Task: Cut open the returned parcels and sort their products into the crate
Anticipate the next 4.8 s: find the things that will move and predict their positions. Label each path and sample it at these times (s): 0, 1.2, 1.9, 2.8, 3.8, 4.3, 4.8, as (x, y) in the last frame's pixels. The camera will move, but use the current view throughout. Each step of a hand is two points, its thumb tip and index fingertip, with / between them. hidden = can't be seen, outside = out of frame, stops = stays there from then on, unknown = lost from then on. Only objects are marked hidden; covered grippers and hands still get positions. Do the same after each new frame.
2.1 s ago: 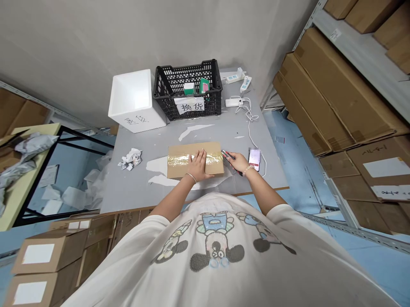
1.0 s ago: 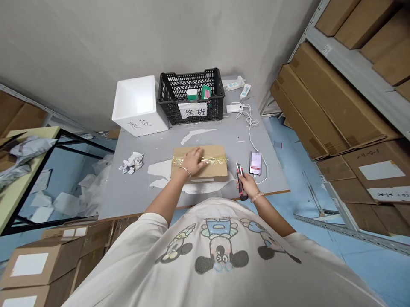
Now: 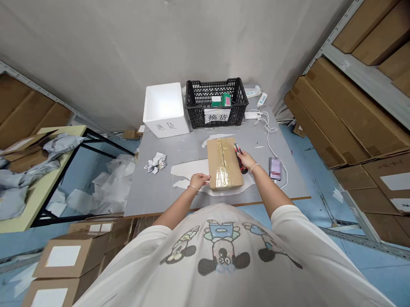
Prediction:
red and black utility knife: (240, 159) (245, 184) hidden (202, 163) (205, 164) (223, 161) (246, 158)
left hand: (211, 175)/(208, 179) (209, 145)/(207, 148) (201, 170)/(195, 173) (201, 168)/(199, 173) (196, 168)/(197, 172) unknown
right hand: (236, 152)/(235, 155) (242, 175)/(240, 176) unknown

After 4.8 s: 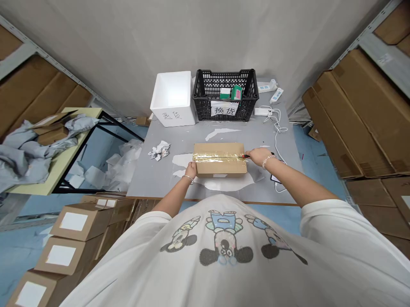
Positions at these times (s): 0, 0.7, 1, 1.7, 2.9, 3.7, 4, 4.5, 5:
red and black utility knife: (248, 156) (228, 154) (229, 155) (248, 155) (253, 167) (248, 157) (248, 159) (250, 162) (252, 175)
left hand: (193, 161)/(196, 164) (197, 162)/(196, 154) (198, 164)/(203, 155) unknown
right hand: (248, 158)/(248, 157) (228, 155)/(228, 155) (230, 156)/(230, 157) (248, 156)/(249, 156) (252, 157)/(249, 162) (250, 155)/(248, 159) (251, 159)/(250, 161) (252, 164)/(251, 165) (254, 172)/(253, 175)

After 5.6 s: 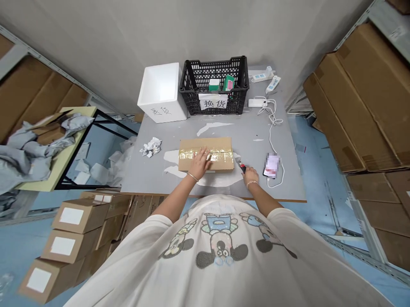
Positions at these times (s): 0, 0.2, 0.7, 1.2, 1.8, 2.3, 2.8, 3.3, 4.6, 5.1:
red and black utility knife: (243, 168) (241, 166) (248, 175) stops
left hand: (209, 161)/(209, 151) (194, 153)/(194, 144) (207, 154)/(207, 140) (206, 151)/(207, 144) (206, 144)/(206, 142) (206, 141)/(206, 142) (203, 127)/(201, 131) (204, 132)/(201, 134) (171, 159)/(168, 148) (189, 178)/(180, 154)
right hand: (244, 174)/(247, 170) (241, 165)/(244, 159) (208, 171)/(210, 159) (209, 171)/(211, 160) (209, 171)/(212, 160) (208, 157)/(215, 151) (211, 172)/(213, 173) (217, 184)/(216, 187) (241, 153)/(239, 152) (229, 170)/(236, 149)

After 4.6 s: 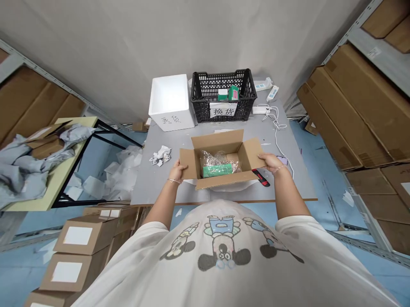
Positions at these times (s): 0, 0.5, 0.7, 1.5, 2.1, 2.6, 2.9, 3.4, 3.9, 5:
taped cardboard parcel box: (221, 160) (222, 163) (221, 162) (221, 161) (222, 162) (221, 164) (223, 166) (225, 167) (221, 158) (214, 136)
green product box: (218, 171) (218, 171) (218, 171) (218, 171) (218, 171) (215, 171) (218, 174) (221, 163) (239, 147) (240, 169)
clear bubble wrap: (220, 160) (220, 160) (220, 160) (216, 162) (216, 162) (215, 163) (218, 163) (218, 172) (216, 142) (216, 142)
left hand: (189, 166)/(184, 156) (208, 184)/(196, 161) (207, 188)/(197, 161) (209, 159)/(202, 142) (212, 169)/(215, 158) (207, 180)/(215, 179) (207, 179)/(213, 179) (218, 195)/(219, 175) (218, 186)/(222, 170) (217, 163)/(218, 149)
right hand: (256, 156)/(254, 155) (246, 174)/(251, 153) (244, 181)/(250, 154) (223, 167)/(219, 162) (219, 163)/(216, 161) unknown

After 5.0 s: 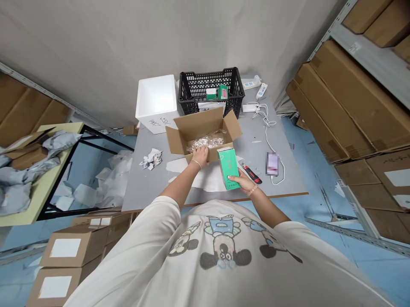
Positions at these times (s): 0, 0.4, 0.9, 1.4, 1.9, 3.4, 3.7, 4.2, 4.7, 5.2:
green product box: (229, 168) (225, 174) (218, 177) (217, 175) (219, 174) (219, 177) (221, 177) (220, 178) (220, 176) (219, 170)
light blue bottle with silver cap: hidden hidden hidden hidden hidden hidden (220, 179) (220, 179) (221, 178) (220, 169)
left hand: (208, 163)/(208, 149) (206, 167)/(208, 151) (219, 182)/(215, 166) (219, 183)/(218, 165) (218, 180)/(219, 168) (220, 176)/(215, 167) (213, 175)/(214, 169) (212, 177)/(211, 172) (221, 187)/(218, 168) (220, 180)/(217, 162)
right hand: (229, 178)/(230, 169) (226, 184)/(230, 174) (219, 188)/(221, 175) (219, 183)/(220, 166) (219, 182)/(220, 167) (229, 173)/(228, 167) (222, 181)/(228, 168) (230, 176)/(230, 172) (221, 183)/(222, 175) (220, 177)/(220, 166)

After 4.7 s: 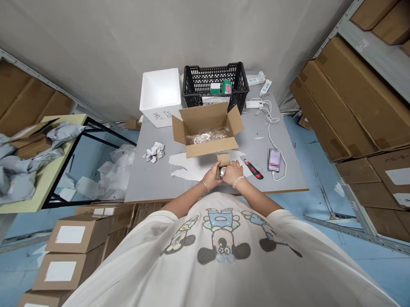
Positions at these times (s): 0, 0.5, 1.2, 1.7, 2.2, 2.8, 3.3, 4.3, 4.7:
green product box: (223, 170) (222, 163) (218, 162) (218, 164) (221, 167) (221, 167) (221, 167) (219, 167) (222, 167)
light blue bottle with silver cap: (223, 171) (222, 163) (226, 156) (234, 148) (228, 148) (223, 153) (227, 149) (221, 166) (223, 169)
left hand: (224, 180)/(221, 162) (222, 174)/(220, 156) (222, 171)/(217, 153) (219, 177)/(213, 151) (214, 158)/(212, 145) (213, 156)/(223, 161) (207, 154)/(209, 163) (214, 168)/(215, 169) (216, 170)/(215, 171)
right hand: (223, 177)/(224, 169) (222, 170)/(223, 160) (224, 161)/(228, 151) (252, 134)/(248, 136) (245, 132)/(240, 138) (236, 140)/(232, 140) (237, 141)/(242, 138) (219, 172)/(221, 164) (228, 168)/(224, 160)

